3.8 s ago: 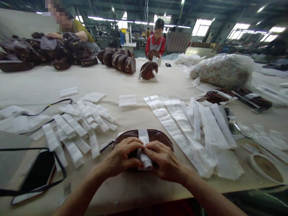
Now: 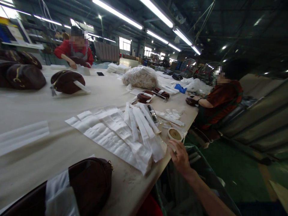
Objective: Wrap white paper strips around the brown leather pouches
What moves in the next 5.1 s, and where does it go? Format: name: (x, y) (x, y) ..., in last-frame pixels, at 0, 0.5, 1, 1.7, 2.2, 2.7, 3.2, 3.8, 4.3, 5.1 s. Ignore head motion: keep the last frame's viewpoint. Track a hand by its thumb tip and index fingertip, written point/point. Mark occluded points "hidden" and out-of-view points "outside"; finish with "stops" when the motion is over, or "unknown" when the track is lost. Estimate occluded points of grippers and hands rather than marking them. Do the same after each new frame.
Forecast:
brown leather pouch: hidden hidden outside outside outside outside (51, 215) (54, 213) (53, 214) (48, 212)
white paper wrapping band: hidden hidden (63, 206) (59, 209) (58, 213) (53, 211) (57, 208) outside outside (55, 211)
long white paper strip: hidden hidden (154, 136) outside outside outside stops
right hand: (170, 147)/(168, 142) (168, 135)/(167, 135) (144, 123)/(144, 120) outside outside outside outside outside outside (48, 213)/outside

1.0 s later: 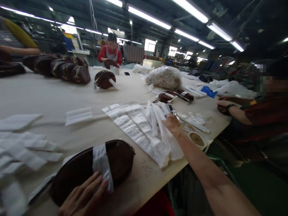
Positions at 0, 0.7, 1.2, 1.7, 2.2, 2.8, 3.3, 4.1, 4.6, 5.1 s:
brown leather pouch: (94, 171) (97, 168) (98, 169) (96, 170) (97, 168) (98, 168) (98, 169) (96, 166) (97, 166) (98, 167)
white paper wrapping band: (102, 166) (102, 166) (101, 169) (99, 166) (101, 165) (104, 185) (102, 192) (99, 167) (100, 163) (101, 163)
long white paper strip: (172, 135) (111, 207) (112, 183) (109, 187) stops
left hand: (98, 194)/(109, 182) (95, 189)/(107, 180) (93, 195)/(106, 182) (95, 200)/(104, 185) (102, 195)/(105, 190) (99, 195)/(107, 187) (100, 196)/(107, 186) (92, 198)/(105, 187) (97, 184)/(104, 177) (100, 183)/(107, 175)
right hand: (164, 120)/(165, 117) (111, 205)/(113, 202) (101, 192)/(103, 199) (106, 195)/(99, 191) (110, 192)/(102, 190) outside outside (96, 166)/(99, 171) (99, 164)/(102, 168) (101, 159)/(102, 162)

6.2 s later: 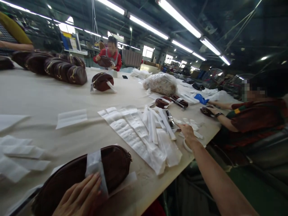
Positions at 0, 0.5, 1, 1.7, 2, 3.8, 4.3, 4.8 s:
brown leather pouch: (86, 180) (86, 180) (87, 180) (76, 182) (76, 181) hidden hidden (85, 183)

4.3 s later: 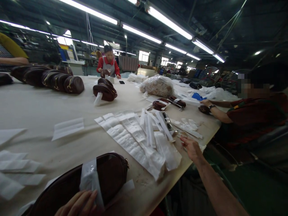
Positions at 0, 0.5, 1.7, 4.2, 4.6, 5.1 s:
brown leather pouch: hidden (84, 191) (119, 179) (177, 105) stops
right hand: (180, 136)/(180, 138) (179, 144)/(178, 147) (85, 176)/(91, 166) (127, 133)/(126, 133) (109, 108)/(109, 107) (106, 94)/(107, 91)

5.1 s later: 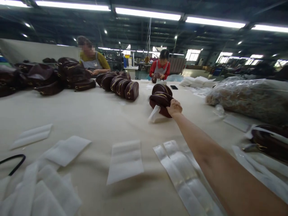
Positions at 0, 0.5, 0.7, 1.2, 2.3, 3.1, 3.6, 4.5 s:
brown leather pouch: (162, 104) (177, 150) hidden hidden hidden hidden hidden hidden
right hand: (167, 107)/(168, 102) (209, 155)/(217, 163) unknown

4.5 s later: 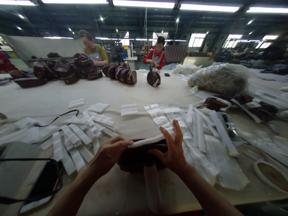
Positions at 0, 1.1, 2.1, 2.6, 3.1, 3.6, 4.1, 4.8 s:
brown leather pouch: (145, 155) (145, 153) (146, 153) (149, 151) (150, 152) (152, 152) (149, 151) (151, 153)
narrow folded white paper strip: (148, 141) (139, 143) (143, 144) (149, 142) (148, 142) (149, 142) (147, 142) (151, 140)
wide translucent white paper strip: hidden hidden hidden hidden hidden (204, 149) (197, 139) (137, 151)
left hand: (125, 146)/(134, 144) (147, 147)/(151, 137) (147, 149)/(151, 138) unknown
right hand: (150, 148)/(160, 128) (160, 146)/(155, 139) (154, 148)/(152, 136) (151, 148)/(150, 138) (274, 168)/(269, 170) (192, 132)/(196, 135) (179, 124)/(180, 126) (151, 133)/(150, 136)

